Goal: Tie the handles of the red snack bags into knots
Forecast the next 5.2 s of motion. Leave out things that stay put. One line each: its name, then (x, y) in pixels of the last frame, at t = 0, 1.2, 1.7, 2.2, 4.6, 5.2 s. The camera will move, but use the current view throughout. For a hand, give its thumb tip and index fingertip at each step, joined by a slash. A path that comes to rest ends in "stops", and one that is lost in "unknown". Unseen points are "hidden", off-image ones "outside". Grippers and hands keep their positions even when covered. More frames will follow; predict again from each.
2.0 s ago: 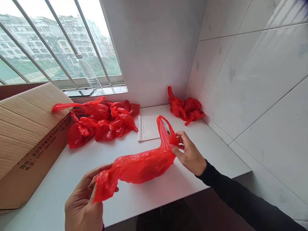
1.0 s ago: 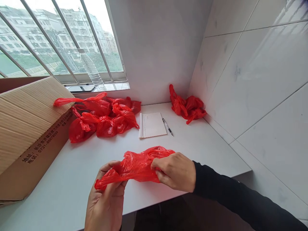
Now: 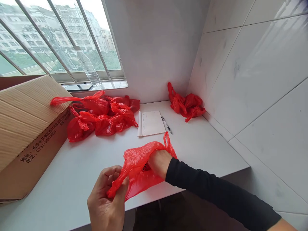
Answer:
red plastic snack bag: (142, 168) (135, 176) (143, 176) (145, 175) (143, 168) (163, 175)
left hand: (128, 173)/(123, 175) (113, 181)/(107, 173) (121, 183)/(117, 179) (122, 182)/(119, 177) unknown
right hand: (147, 162)/(144, 161) (150, 182)/(146, 180) (158, 175)/(148, 168) (161, 161)/(159, 162) (191, 139)/(189, 137) (169, 153)/(167, 156)

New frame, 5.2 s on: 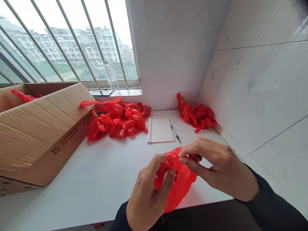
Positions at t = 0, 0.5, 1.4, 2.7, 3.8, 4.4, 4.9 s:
red plastic snack bag: (177, 180) (173, 179) (167, 189) (167, 188) (159, 187) (169, 188) (122, 113)
left hand: (172, 169)/(175, 169) (171, 172)/(165, 162) (170, 166)/(170, 183) (152, 167)/(164, 147) (161, 183)/(165, 165) (158, 189)/(166, 172) (125, 110)/(109, 99)
right hand: (184, 159)/(181, 162) (182, 158)/(178, 162) (165, 172)/(156, 151) (166, 153)/(164, 155) (167, 179)/(162, 175) (190, 156)/(186, 156) (187, 154)/(183, 154)

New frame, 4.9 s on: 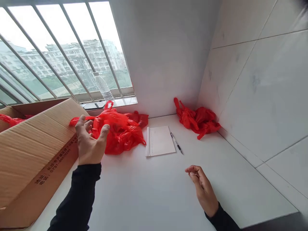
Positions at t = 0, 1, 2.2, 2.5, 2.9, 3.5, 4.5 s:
red plastic snack bag: (189, 119) (180, 120) (156, 152) (157, 150) (155, 151) (154, 155) (149, 165)
left hand: (112, 129)/(93, 119) (152, 151)/(154, 146) (144, 149)/(144, 146) (141, 148)/(143, 147) (136, 149)/(142, 147) (133, 152)/(134, 151) (132, 156)/(130, 149)
right hand: (190, 172)/(187, 171) (185, 119)/(184, 119) (172, 143)/(170, 144) (176, 139)/(176, 143) (173, 143)/(172, 135) (175, 143)/(173, 144) (167, 169)/(160, 168)

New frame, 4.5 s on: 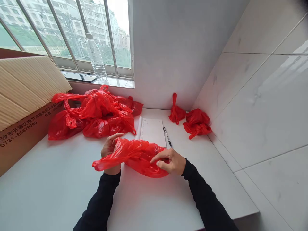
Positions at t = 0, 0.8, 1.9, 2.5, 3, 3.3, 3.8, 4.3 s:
red plastic snack bag: (141, 157) (143, 156) (149, 155) (149, 153) (148, 156) (146, 157) (148, 154) (144, 153)
left hand: (123, 145)/(122, 136) (126, 144)/(125, 144) (141, 148)/(134, 146) (144, 149)/(136, 144) (136, 144)/(134, 148) unknown
right hand: (159, 164)/(151, 162) (150, 162)/(150, 160) (155, 158)/(159, 146) (162, 158)/(161, 146) (156, 161)/(159, 157) (156, 167)/(157, 163) (160, 153)/(159, 149) (150, 148)/(151, 147)

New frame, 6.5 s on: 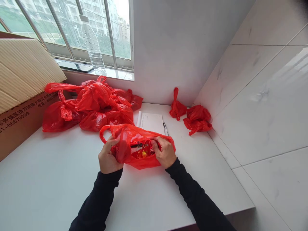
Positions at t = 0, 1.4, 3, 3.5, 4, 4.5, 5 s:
red plastic snack bag: (141, 148) (153, 135) (143, 122) (147, 126) (153, 140) (146, 131) (155, 131)
right hand: (155, 142)/(150, 141) (177, 125)/(174, 112) (165, 115)/(161, 112) (169, 124)/(166, 118) (170, 129)/(162, 126) (171, 108)/(169, 108) (179, 97)/(177, 98)

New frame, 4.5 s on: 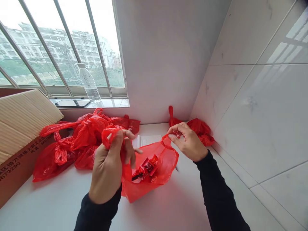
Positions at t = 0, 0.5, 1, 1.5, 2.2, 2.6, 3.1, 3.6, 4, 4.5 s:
red plastic snack bag: (148, 172) (158, 173) (159, 177) (152, 177) (157, 171) (160, 174) (157, 173) (161, 179) (166, 176) (170, 176)
left hand: (123, 132)/(134, 140) (136, 137)/(142, 144) (163, 149)/(157, 149) (152, 141)/(137, 155) (150, 142)/(155, 132) (154, 144)/(159, 127) (146, 138)/(141, 121) (152, 143)/(135, 116) (160, 148)/(161, 133) (172, 163)/(172, 155)
right hand: (171, 136)/(169, 135) (176, 127)/(174, 128) (165, 137)/(163, 129) (158, 144)/(147, 125) (164, 134)/(159, 132) (159, 140)/(154, 132) (163, 136)/(163, 136) (156, 145)/(157, 143) (164, 138)/(166, 138) (168, 143)/(156, 139)

